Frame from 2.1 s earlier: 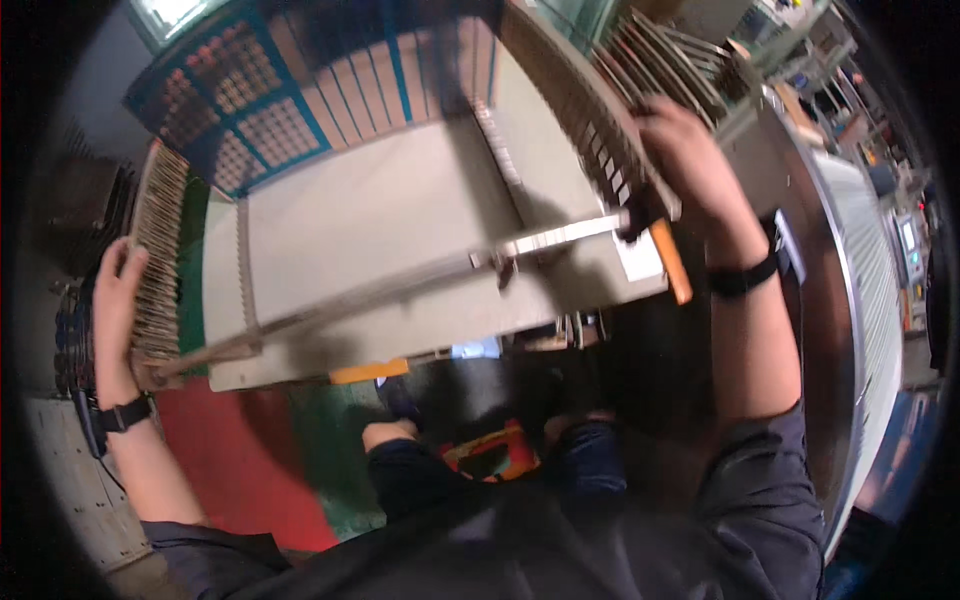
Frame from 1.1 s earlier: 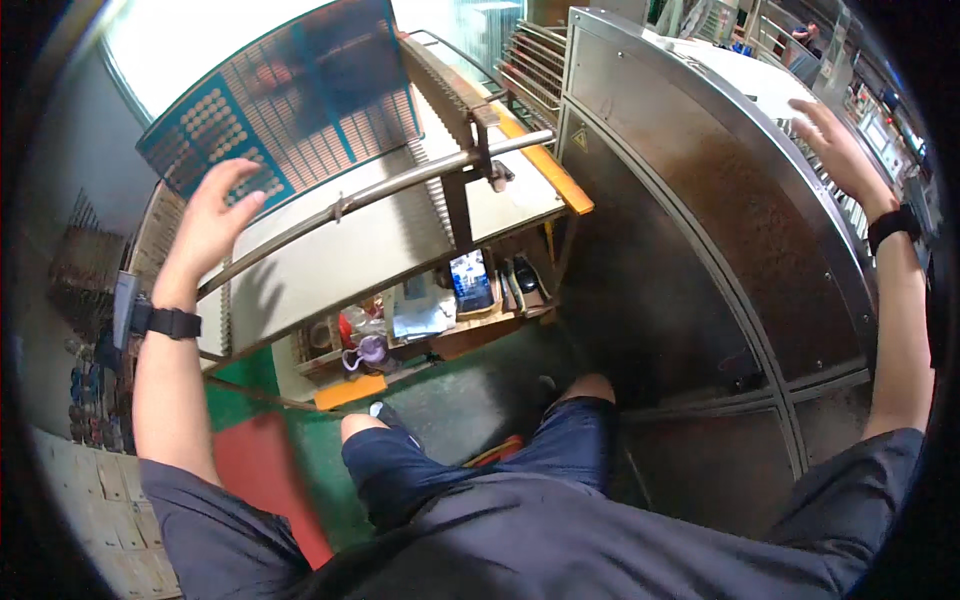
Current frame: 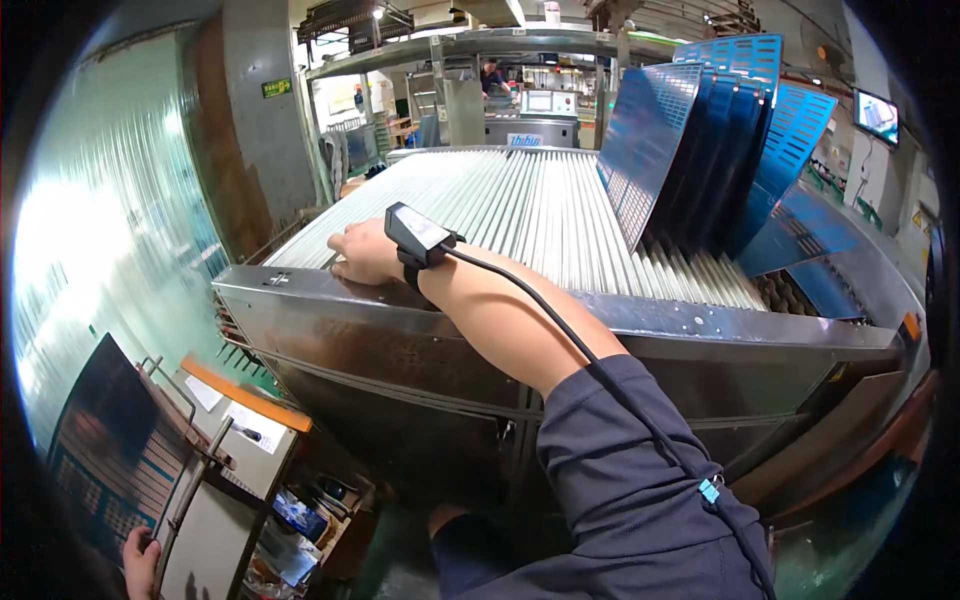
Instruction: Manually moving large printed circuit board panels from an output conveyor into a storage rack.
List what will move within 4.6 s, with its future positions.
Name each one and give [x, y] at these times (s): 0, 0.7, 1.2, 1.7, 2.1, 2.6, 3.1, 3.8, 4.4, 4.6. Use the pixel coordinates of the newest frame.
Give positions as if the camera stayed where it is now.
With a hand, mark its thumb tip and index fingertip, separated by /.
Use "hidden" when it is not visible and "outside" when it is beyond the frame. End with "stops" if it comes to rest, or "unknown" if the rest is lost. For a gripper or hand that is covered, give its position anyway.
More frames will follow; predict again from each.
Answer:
stack of blue and copper circuit board panels: [675, 157] [678, 157] [645, 148] [643, 146] [645, 143] [652, 136] [565, 126] [541, 138] [543, 139] [549, 127]
left hand: [154, 544]/[149, 529] [148, 533]/[143, 518] [148, 538]/[142, 523] [146, 540]/[139, 526] [147, 545]/[141, 531] [146, 539]/[139, 525] [157, 546]/[148, 523] [162, 565]/[155, 547] stops
right hand: [337, 270]/[343, 250] [703, 107]/[763, 112] [653, 102]/[713, 94] [668, 99]/[693, 105] [678, 96]/[692, 103] [691, 73]/[699, 80] [658, 56]/[656, 71] [637, 78]/[636, 86] [625, 92]/[624, 102] [641, 100]/[650, 111]

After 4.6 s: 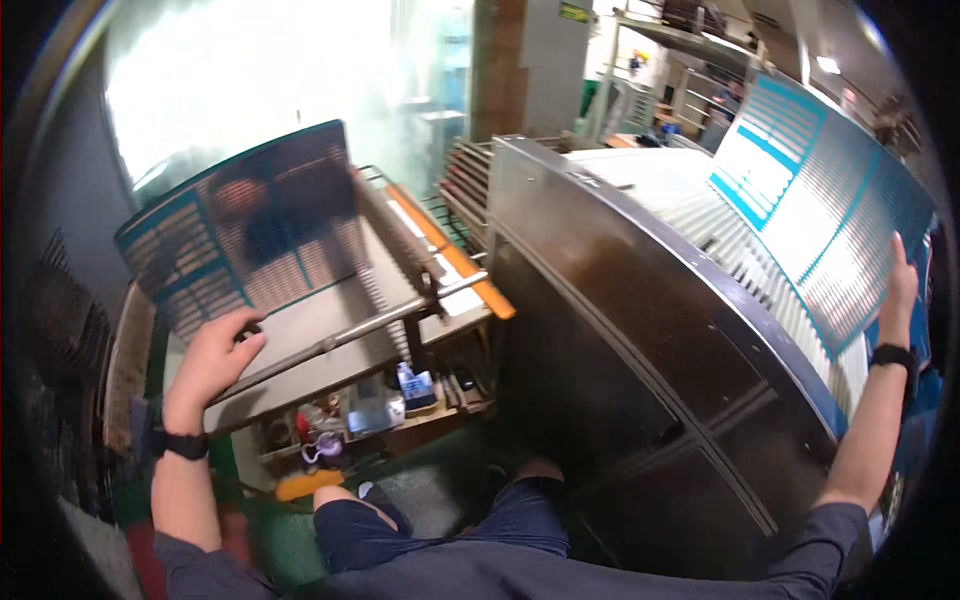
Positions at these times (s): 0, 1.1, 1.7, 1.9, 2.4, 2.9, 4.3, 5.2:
stack of blue and copper circuit board panels: [818, 202] hidden hidden [406, 194] [228, 204] [153, 181] [141, 177] [133, 165]
left hand: [260, 339]/[258, 318] [250, 338]/[250, 317] [123, 155]/[113, 120] [64, 232]/[96, 211] [50, 309]/[69, 291] [50, 289]/[66, 272] [63, 303]/[80, 299] [66, 313]/[81, 300]

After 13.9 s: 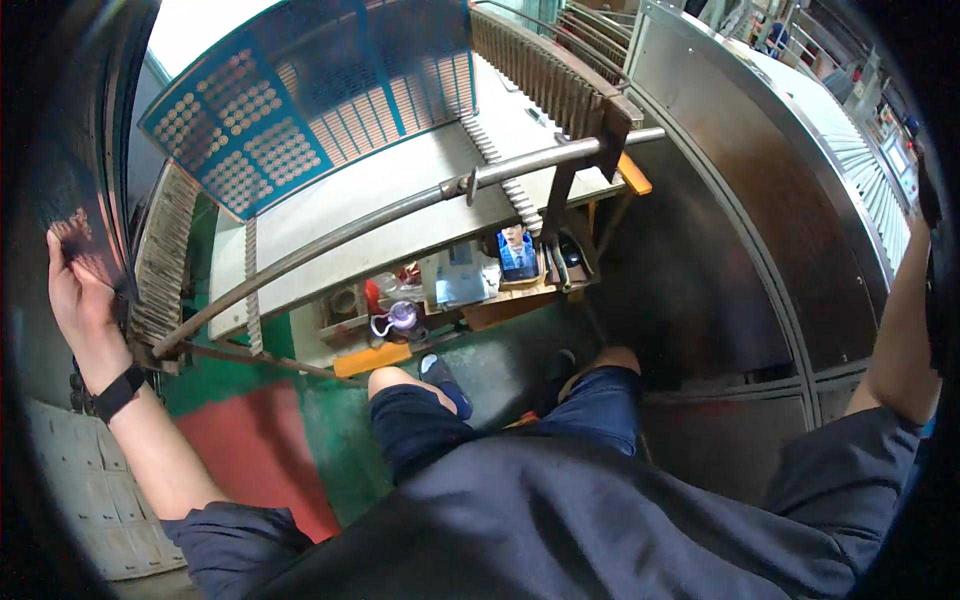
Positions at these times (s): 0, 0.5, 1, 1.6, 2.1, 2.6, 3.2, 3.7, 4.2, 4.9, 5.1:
stack of blue and copper circuit board panels: [82, 135] [102, 101] [321, 14] [215, 22] [253, 5] [253, 19] [225, 28] [254, 19] [251, 24] [225, 32] [251, 30]
left hand: [54, 239]/[61, 228] [45, 219]/[55, 193] [70, 135]/[88, 120] [127, 107]/[136, 109] [131, 119]/[140, 116] [141, 113]/[148, 114] [134, 119]/[138, 123] [128, 125]/[135, 128] [138, 117]/[144, 122] stops

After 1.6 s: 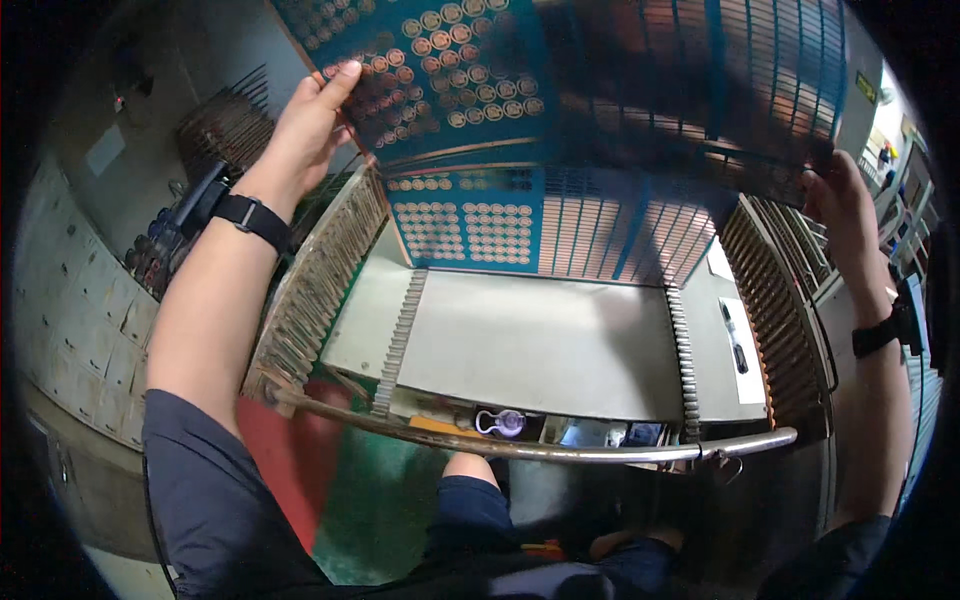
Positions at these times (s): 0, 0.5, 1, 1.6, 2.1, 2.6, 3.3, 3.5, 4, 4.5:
stack of blue and copper circuit board panels: [585, 82] [596, 77] [581, 90] [564, 84] [582, 89] [582, 98] [558, 87] [579, 105] [585, 110] [573, 126]
left hand: [356, 65]/[363, 74] [355, 83]/[363, 84] [369, 84]/[373, 88] [357, 84]/[356, 89] [346, 86]/[348, 92] [363, 85]/[363, 93] [356, 85]/[358, 91] [357, 85]/[362, 89] [357, 76]/[349, 86] [346, 76]/[347, 81]
right hand: [809, 170]/[809, 164] [756, 157]/[766, 154] [751, 177]/[757, 168] [773, 170]/[779, 161] [746, 178]/[753, 164] [755, 175]/[766, 175] [765, 190]/[770, 177] [755, 192]/[761, 173] [767, 174]/[769, 168] [772, 164]/[765, 170]

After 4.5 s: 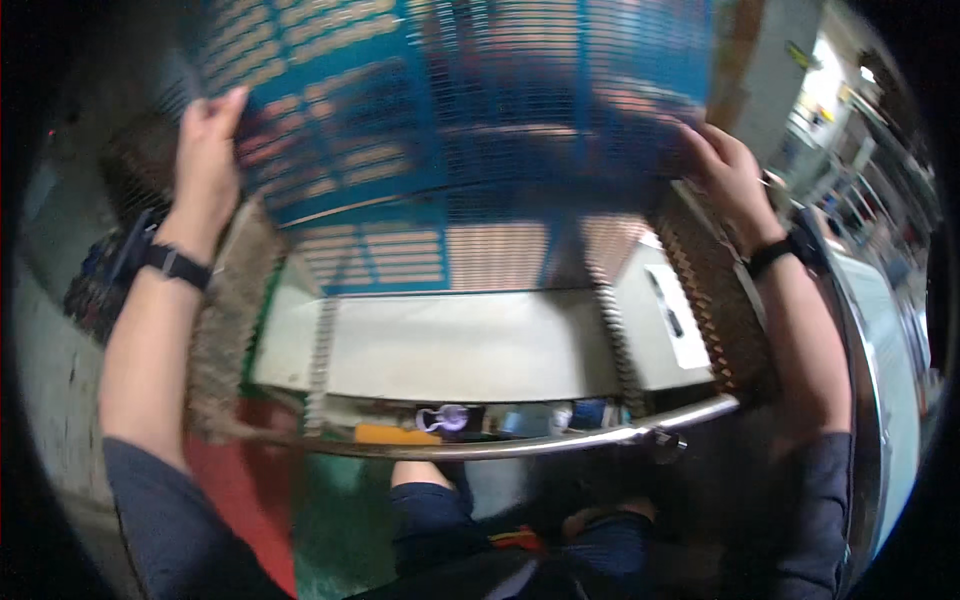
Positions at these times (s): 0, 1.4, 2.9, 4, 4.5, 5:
stack of blue and copper circuit board panels: [465, 105] [573, 260] stops
left hand: [241, 84]/[244, 89] [597, 439]/[612, 358] [660, 391]/[648, 371] [606, 330]/[604, 304] [569, 406]/[592, 394] [430, 432]/[427, 400]
right hand: [695, 127]/[687, 135] [834, 313]/[843, 264] [836, 308]/[845, 264] [839, 303]/[847, 262] [842, 304]/[851, 264] [836, 325]/[855, 278]

